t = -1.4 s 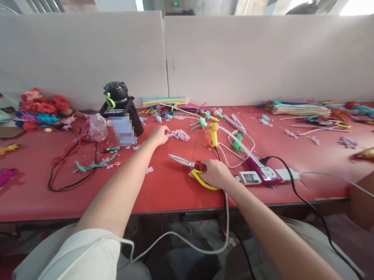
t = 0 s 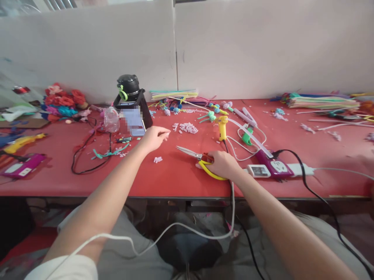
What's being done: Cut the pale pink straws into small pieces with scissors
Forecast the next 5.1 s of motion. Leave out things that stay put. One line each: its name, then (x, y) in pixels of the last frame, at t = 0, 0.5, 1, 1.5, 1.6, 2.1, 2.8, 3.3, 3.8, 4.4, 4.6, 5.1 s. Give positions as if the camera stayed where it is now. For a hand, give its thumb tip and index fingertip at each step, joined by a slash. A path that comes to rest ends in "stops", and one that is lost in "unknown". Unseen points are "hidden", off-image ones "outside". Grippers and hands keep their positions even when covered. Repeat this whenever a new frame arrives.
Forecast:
yellow-handled scissors: (202, 158) (197, 148) (199, 143) (197, 144) (196, 143) (200, 149) (198, 159) stops
short pale pink straw piece: (169, 132) (177, 154) (184, 158) (184, 158) (184, 158) (178, 154) (170, 149) stops
left hand: (168, 134)/(170, 134) (178, 156)/(178, 154) (184, 161)/(182, 157) (183, 159)/(183, 161) (184, 160)/(183, 161) (176, 153)/(175, 158) (168, 148)/(167, 153) stops
right hand: (198, 165)/(210, 165) (187, 159)/(199, 160) (185, 157)/(196, 155) (183, 158)/(195, 156) (182, 158)/(195, 156) (192, 158)/(209, 159) (193, 169)/(211, 168) stops

